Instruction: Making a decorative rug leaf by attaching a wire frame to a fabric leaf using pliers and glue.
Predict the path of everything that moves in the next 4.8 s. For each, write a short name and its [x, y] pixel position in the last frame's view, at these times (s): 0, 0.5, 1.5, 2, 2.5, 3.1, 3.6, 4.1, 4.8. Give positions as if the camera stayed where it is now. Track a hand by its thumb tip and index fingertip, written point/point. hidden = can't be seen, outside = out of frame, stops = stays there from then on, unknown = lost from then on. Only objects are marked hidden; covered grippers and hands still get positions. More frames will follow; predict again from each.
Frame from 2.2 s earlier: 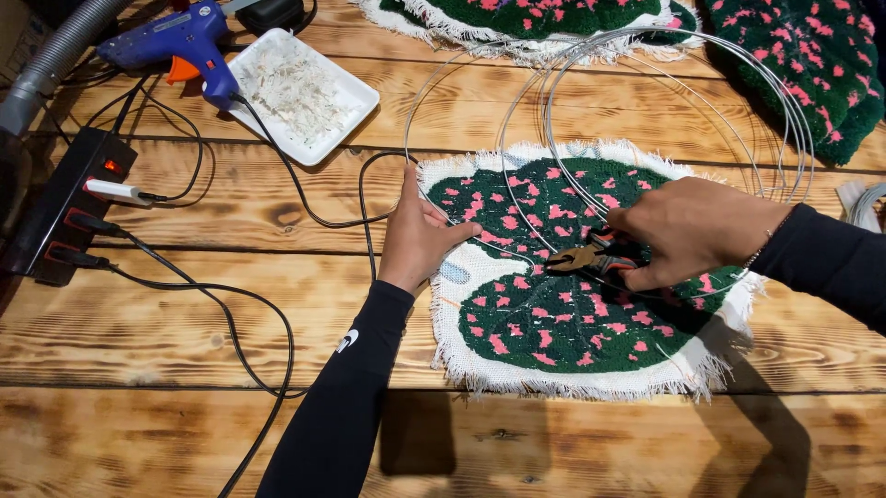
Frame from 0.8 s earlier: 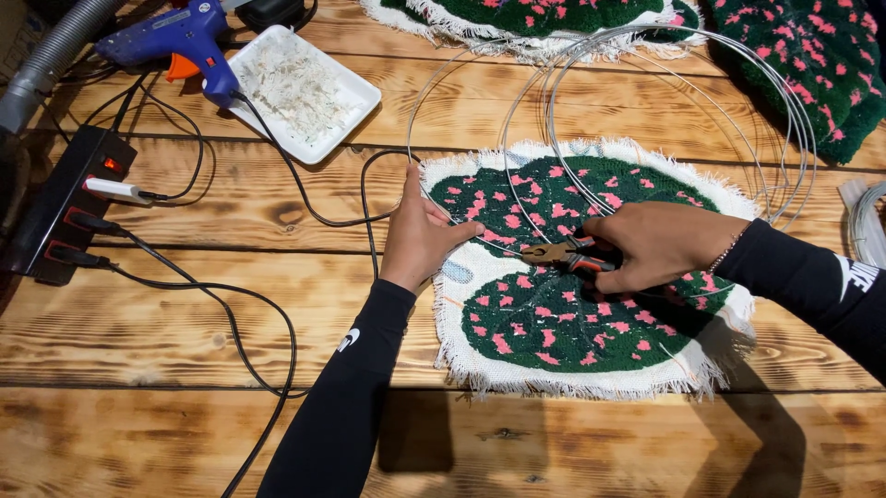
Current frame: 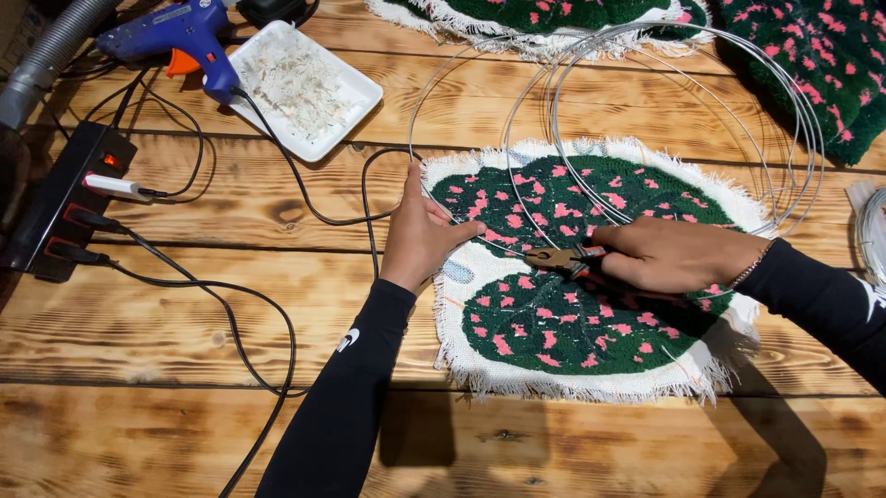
red and black handled pliers: [576, 260] [564, 257] [548, 247] [544, 245] [541, 251] [539, 248] [538, 248] [573, 250] [615, 253]
left hand: [484, 230]/[410, 163] [482, 231]/[410, 162] [475, 222]/[414, 166] [477, 223]/[413, 165] [478, 221]/[414, 165] [469, 214]/[415, 166] stops
right hand: [603, 264]/[605, 248] [575, 289]/[583, 252] [571, 275]/[562, 230] [568, 272]/[560, 229] [563, 283]/[565, 239] [567, 277]/[557, 232] [567, 269]/[552, 224] [604, 274]/[587, 222] [634, 285]/[635, 240]

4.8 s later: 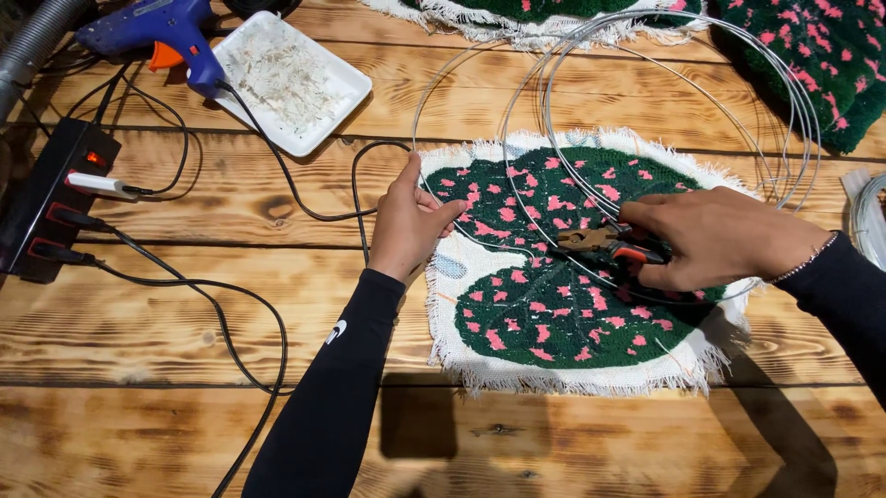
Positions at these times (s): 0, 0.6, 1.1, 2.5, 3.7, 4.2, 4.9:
red and black handled pliers: [612, 243] [556, 242] [539, 240] [537, 247] [545, 250] [537, 246] [576, 234]
left hand: [462, 206]/[413, 151] [464, 205]/[415, 149] [460, 199]/[413, 148] [457, 187]/[420, 148] stops
right hand: [630, 277]/[632, 230] [584, 268]/[576, 215] [563, 266]/[553, 216] [556, 277]/[561, 234] [565, 272]/[566, 229] [565, 268]/[561, 219] [593, 269]/[600, 229]

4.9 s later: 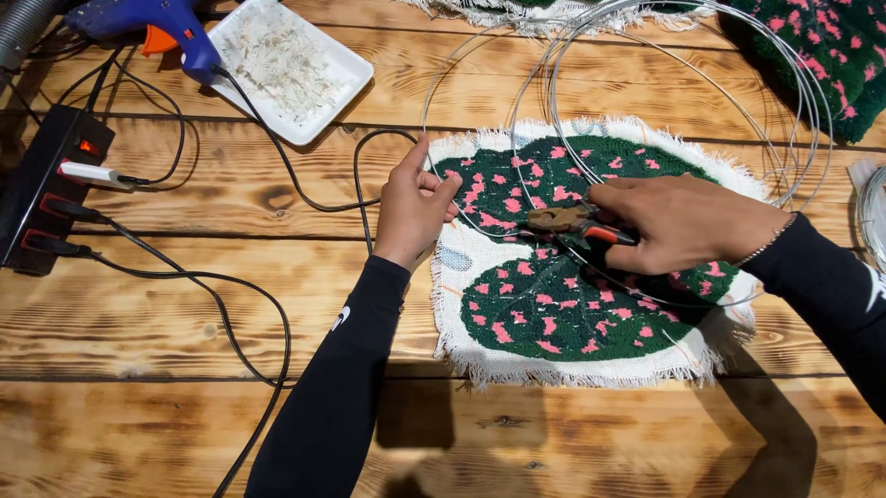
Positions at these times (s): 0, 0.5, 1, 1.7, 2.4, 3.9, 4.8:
red and black handled pliers: [581, 224] [582, 246] [571, 249] [606, 257] [597, 258] [581, 242] [583, 247]
left hand: [457, 181]/[421, 134] [462, 183]/[429, 135] [463, 181]/[428, 135] [465, 184]/[428, 135] [465, 186]/[430, 135] [479, 203]/[429, 137] [477, 205]/[430, 134]
right hand: [599, 259]/[606, 218] [609, 274]/[610, 227] [596, 281]/[604, 238] [632, 289]/[646, 252] [622, 292]/[635, 247] [608, 275]/[610, 226] [607, 276]/[604, 225]

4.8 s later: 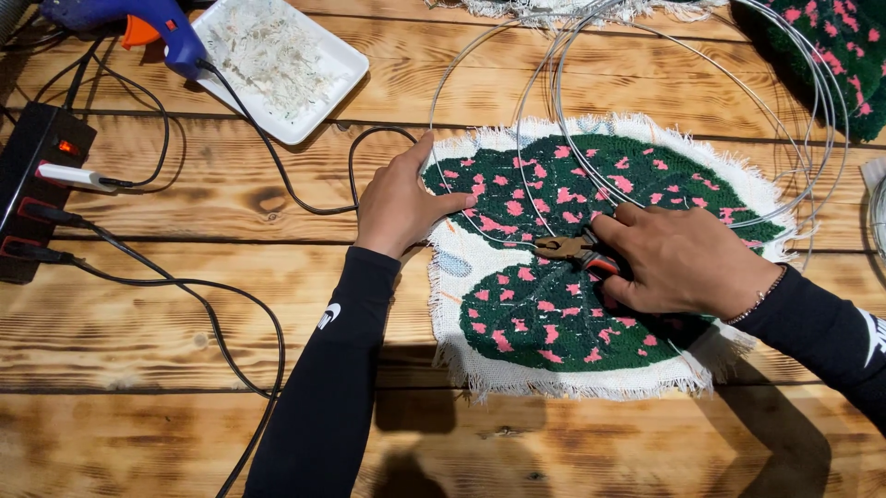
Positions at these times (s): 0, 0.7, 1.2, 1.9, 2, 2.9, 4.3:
red and black handled pliers: [583, 253] [582, 258] [580, 259] [579, 261] [579, 261] [580, 262] [521, 254]
left hand: [473, 209]/[424, 134] [469, 210]/[421, 136] [441, 174]/[417, 139] [435, 178]/[420, 142] [434, 176]/[416, 142] [463, 232]/[453, 220] [467, 233]/[457, 221]
right hand: [607, 284]/[604, 230] [605, 291]/[607, 241] [602, 290]/[605, 249] [601, 292]/[607, 253] [601, 292]/[607, 254] [601, 295]/[607, 254] [540, 292]/[552, 238]

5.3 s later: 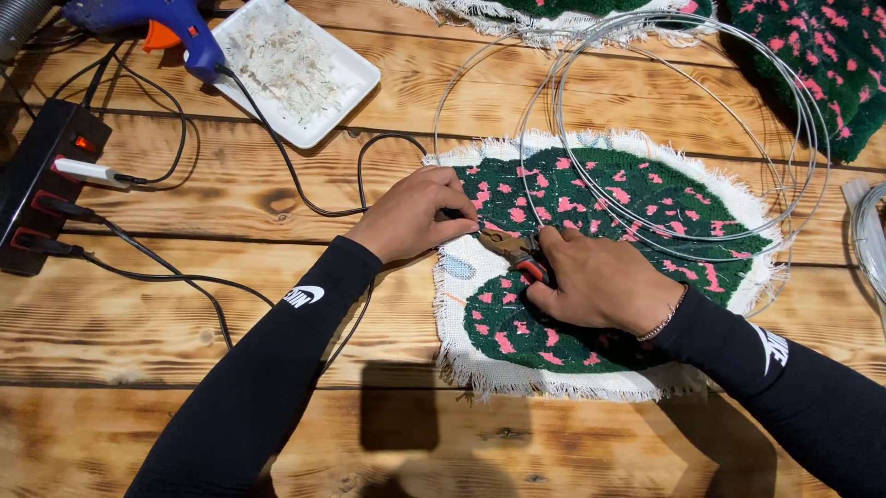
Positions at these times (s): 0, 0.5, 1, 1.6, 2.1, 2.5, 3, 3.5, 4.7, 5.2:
red and black handled pliers: [523, 257] [526, 256] [527, 258] [528, 257] [523, 255] [536, 262] [535, 262] [598, 266] stops
left hand: [473, 230]/[469, 219] [475, 230]/[475, 217] [485, 231]/[473, 218] [483, 225]/[477, 216] [486, 216]/[476, 209] [483, 223]/[476, 214] [476, 230]/[472, 221] [467, 226]/[466, 219] stops
right hand: [532, 287]/[559, 253] [538, 286]/[562, 256] [535, 289]/[567, 270] [535, 289]/[567, 271] [526, 283]/[564, 274] [547, 292]/[574, 262] [552, 297]/[569, 263] [612, 303]/[630, 258] [630, 306]/[631, 248] [629, 302]/[633, 256]

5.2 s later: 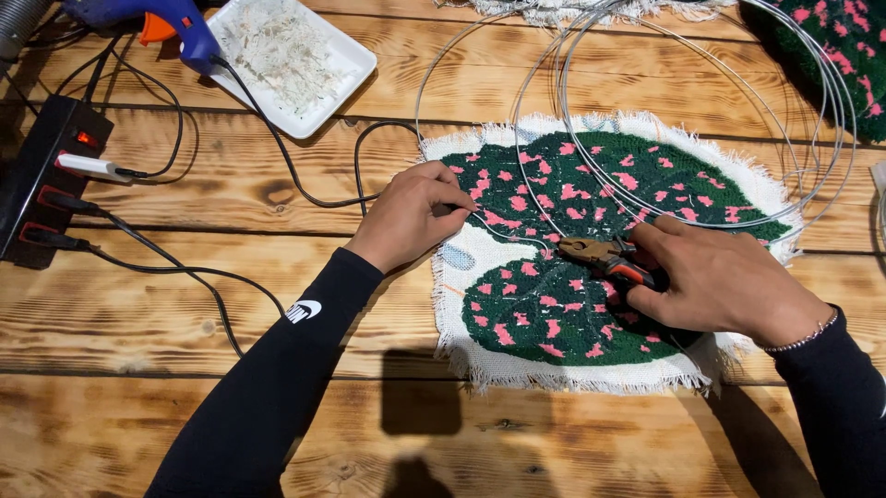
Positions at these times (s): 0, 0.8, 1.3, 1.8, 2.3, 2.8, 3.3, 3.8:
red and black handled pliers: [609, 259] [608, 254] [527, 237] [530, 244] [526, 246] [523, 247] stops
left hand: [466, 216]/[470, 208] [468, 220]/[473, 211] [464, 221]/[471, 211] [471, 213]/[469, 202] [472, 211]/[463, 207] [471, 211]/[462, 207] [471, 207]/[461, 202] [432, 128]/[410, 105]
right hand: [635, 291]/[640, 244] [628, 286]/[638, 239] [545, 272]/[562, 227] [548, 274]/[568, 241] [546, 261]/[571, 253] [531, 277]/[568, 254] [522, 281]/[563, 262] [520, 281]/[561, 263]

